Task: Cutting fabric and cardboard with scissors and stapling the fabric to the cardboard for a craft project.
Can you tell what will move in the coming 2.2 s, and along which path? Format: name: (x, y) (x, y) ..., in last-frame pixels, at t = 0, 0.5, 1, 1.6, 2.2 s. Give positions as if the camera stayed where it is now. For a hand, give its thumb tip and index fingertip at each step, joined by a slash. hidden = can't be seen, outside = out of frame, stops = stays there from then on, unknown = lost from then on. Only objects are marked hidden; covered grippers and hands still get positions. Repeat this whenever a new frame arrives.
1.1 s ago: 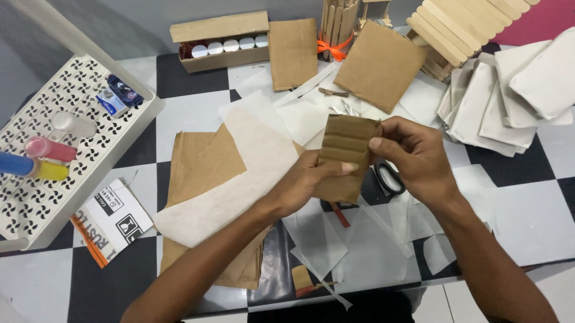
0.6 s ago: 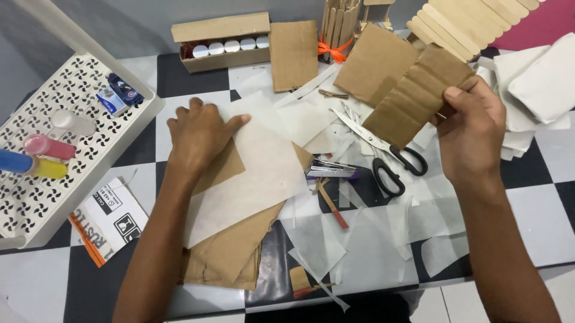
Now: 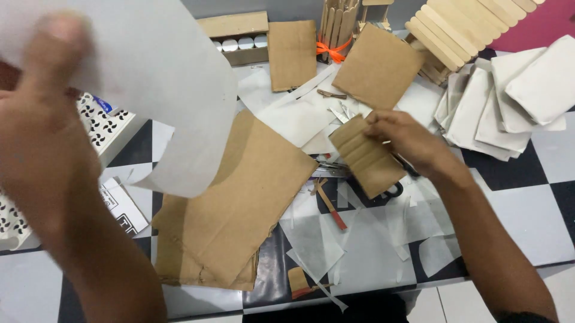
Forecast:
small creased brown cardboard piece: (367, 156) (348, 146) (406, 119) (360, 132) (366, 115)
large L-shaped white fabric sheet: (157, 81) (143, 101) (159, 82) (229, 98) (204, 194)
small white fabric piece: (298, 121) (298, 121) (332, 113) (333, 159) (327, 153)
left hand: (67, 25)/(51, 14) outside (46, 9)/outside (212, 44)/(225, 33) (225, 123)/(247, 99)
right hand: (366, 128)/(371, 133) (336, 123)/(333, 123) (399, 97)/(399, 99) (350, 114)/(358, 123) (369, 93)/(368, 95)

